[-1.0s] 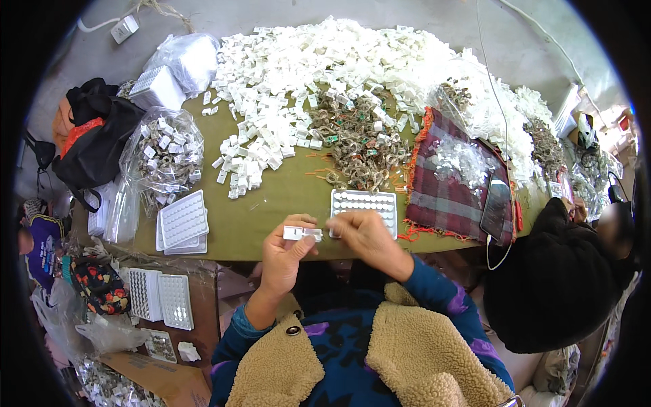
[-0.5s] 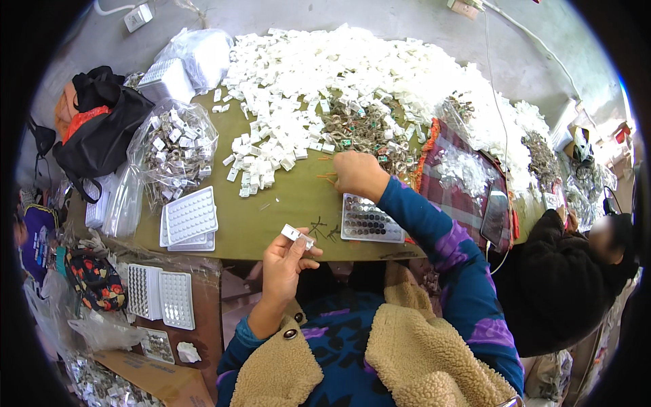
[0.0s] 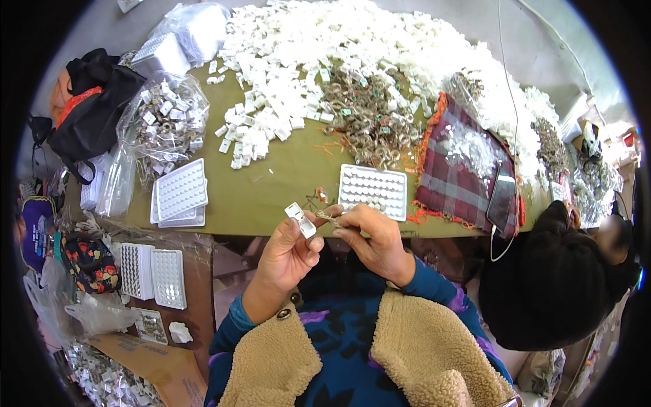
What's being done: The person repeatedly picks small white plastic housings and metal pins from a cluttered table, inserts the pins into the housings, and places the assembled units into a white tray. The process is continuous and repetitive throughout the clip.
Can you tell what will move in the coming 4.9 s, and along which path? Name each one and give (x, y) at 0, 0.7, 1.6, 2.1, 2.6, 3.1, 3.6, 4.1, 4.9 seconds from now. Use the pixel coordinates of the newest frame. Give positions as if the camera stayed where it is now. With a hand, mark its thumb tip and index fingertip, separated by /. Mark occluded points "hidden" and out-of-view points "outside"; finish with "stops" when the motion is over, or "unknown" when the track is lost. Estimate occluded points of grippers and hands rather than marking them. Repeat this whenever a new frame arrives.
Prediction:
white hinged plastic housing: (300, 221) (330, 249) (334, 260) (331, 235) (321, 240) (327, 250) (332, 235) (349, 239) (348, 224)
coiled wire with small circuit board: (328, 217) (349, 261) (352, 251) (344, 242) (337, 240) (344, 247) (363, 251) (363, 253) (364, 241)
left hand: (285, 218)/(308, 217) (330, 252)/(342, 256) (343, 256)/(343, 242) (343, 251)/(338, 234) (334, 248)/(329, 238) (341, 256)/(331, 242) (326, 240)/(339, 229) (347, 244)/(353, 237) (343, 229)/(351, 223)
right hand: (336, 235)/(339, 223) (349, 238)/(339, 236) (358, 250)/(349, 250) (350, 247)/(348, 245) (353, 256)/(340, 242) (350, 251)/(354, 246) (356, 252)/(361, 244) (372, 232)/(374, 225) (391, 220)/(385, 206)

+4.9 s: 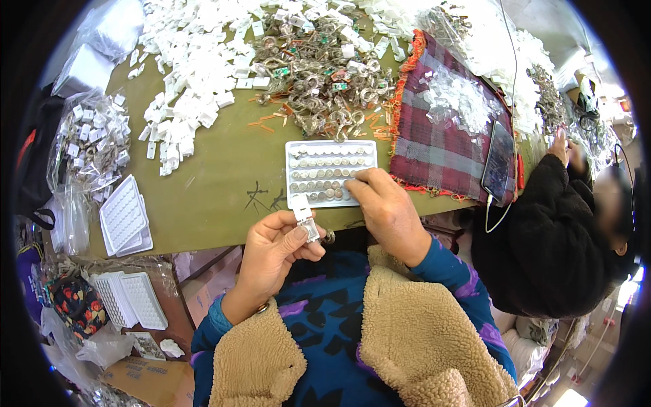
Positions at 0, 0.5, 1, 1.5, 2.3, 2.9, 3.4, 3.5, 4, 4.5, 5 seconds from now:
white hinged plastic housing: (305, 218) (304, 227) (304, 227) (307, 221) (293, 230) (302, 258) (332, 256) (340, 252) (347, 240) (321, 256) (334, 251)
coiled wire with small circuit board: (328, 237) (318, 255) (321, 252) (334, 238) (327, 261) (322, 278) hidden hidden hidden hidden (349, 259)
left hand: (299, 226)/(310, 215) (299, 243)/(311, 233) (307, 241)/(316, 235) (309, 231)/(317, 216) (292, 248)/(306, 239) (302, 269)/(310, 261) (317, 254)/(328, 246) (330, 254)/(335, 245) (332, 233)/(345, 228) (302, 250)/(314, 244) (325, 247)/(332, 237)
right hand: (361, 201)/(351, 185) (321, 250)/(310, 241) (331, 239)/(321, 231) (364, 186)/(362, 174) (313, 270)/(285, 251) (297, 254)/(299, 248) (338, 270)/(344, 257) (347, 265)/(351, 250) (351, 257)/(358, 241) (338, 269)/(339, 255) (440, 129)/(439, 123)

